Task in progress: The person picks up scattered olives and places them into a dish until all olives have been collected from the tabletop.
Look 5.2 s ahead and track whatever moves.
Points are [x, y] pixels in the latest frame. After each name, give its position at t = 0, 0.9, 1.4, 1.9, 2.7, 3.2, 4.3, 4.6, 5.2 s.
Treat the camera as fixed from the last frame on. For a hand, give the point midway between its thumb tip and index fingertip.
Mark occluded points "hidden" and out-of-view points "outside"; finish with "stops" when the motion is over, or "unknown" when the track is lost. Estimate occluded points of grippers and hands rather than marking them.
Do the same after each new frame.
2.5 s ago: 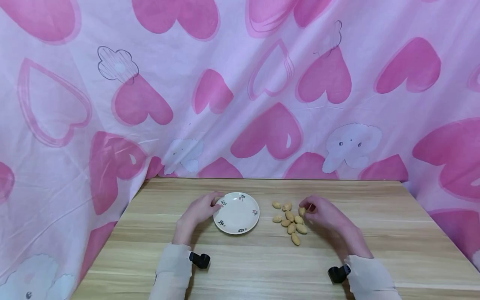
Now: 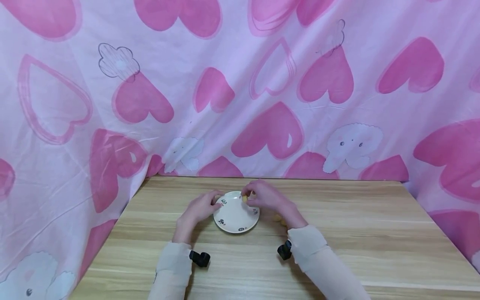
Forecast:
right hand: [244, 201] [239, 205] [241, 203] [251, 202] [266, 201] [276, 203] [289, 205] [289, 205] [283, 203]

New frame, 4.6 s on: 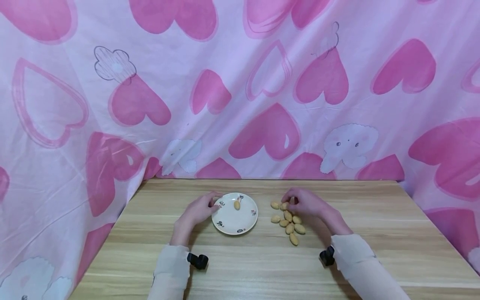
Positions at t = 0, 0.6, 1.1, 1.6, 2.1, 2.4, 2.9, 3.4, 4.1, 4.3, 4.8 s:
yellow-brown olive: [284, 206] [279, 203] [271, 201] [263, 201] [256, 200] [252, 201] [248, 202] [245, 204] stops
right hand: [287, 206] [280, 204] [272, 203] [264, 203] [257, 203] [253, 203] [248, 204] [246, 206] [246, 203] [250, 201] [256, 201]

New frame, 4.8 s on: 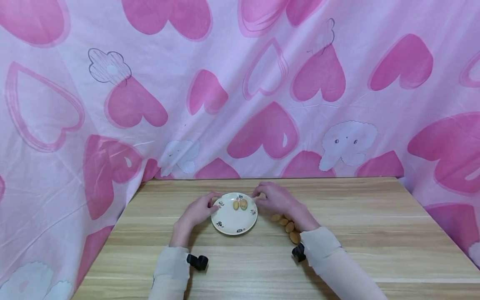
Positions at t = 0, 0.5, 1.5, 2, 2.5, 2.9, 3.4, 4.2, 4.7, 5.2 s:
yellow-brown olive: hidden hidden [273, 203] [273, 203] [273, 203] [270, 203] [262, 204] [251, 207] [248, 210] [247, 212]
right hand: [255, 201] [261, 201] [271, 204] [272, 206] [272, 207] [269, 206] [261, 207] [249, 210] [247, 214] [246, 215]

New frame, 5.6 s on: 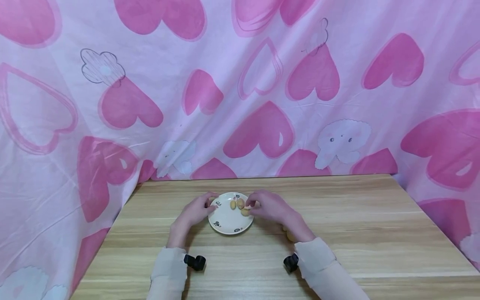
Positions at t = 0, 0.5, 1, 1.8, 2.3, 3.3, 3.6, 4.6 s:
yellow-brown olive: hidden hidden hidden [270, 217] [267, 216] [253, 214] [249, 215] [239, 219]
right hand: [248, 211] [259, 213] [267, 215] [268, 220] [265, 218] [252, 217] [247, 218] [238, 222]

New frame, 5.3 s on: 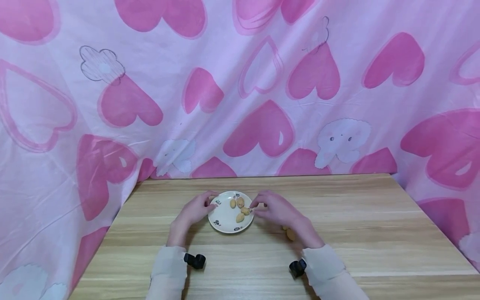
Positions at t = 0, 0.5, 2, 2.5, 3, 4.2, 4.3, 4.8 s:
yellow-brown olive: hidden hidden [285, 212] [284, 211] [279, 210] [257, 210] [255, 211] [243, 214]
right hand: [253, 212] [264, 210] [285, 213] [285, 213] [279, 210] [256, 212] [254, 213] [243, 215]

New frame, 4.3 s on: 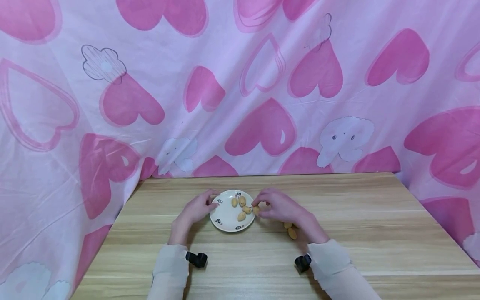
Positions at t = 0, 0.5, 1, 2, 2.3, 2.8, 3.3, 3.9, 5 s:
yellow-brown olive: [257, 210] [245, 213] [236, 217] [235, 221] stops
right hand: [256, 212] [244, 214] [236, 219] [238, 222] [247, 219] [260, 216] [273, 214] [287, 214] [286, 212]

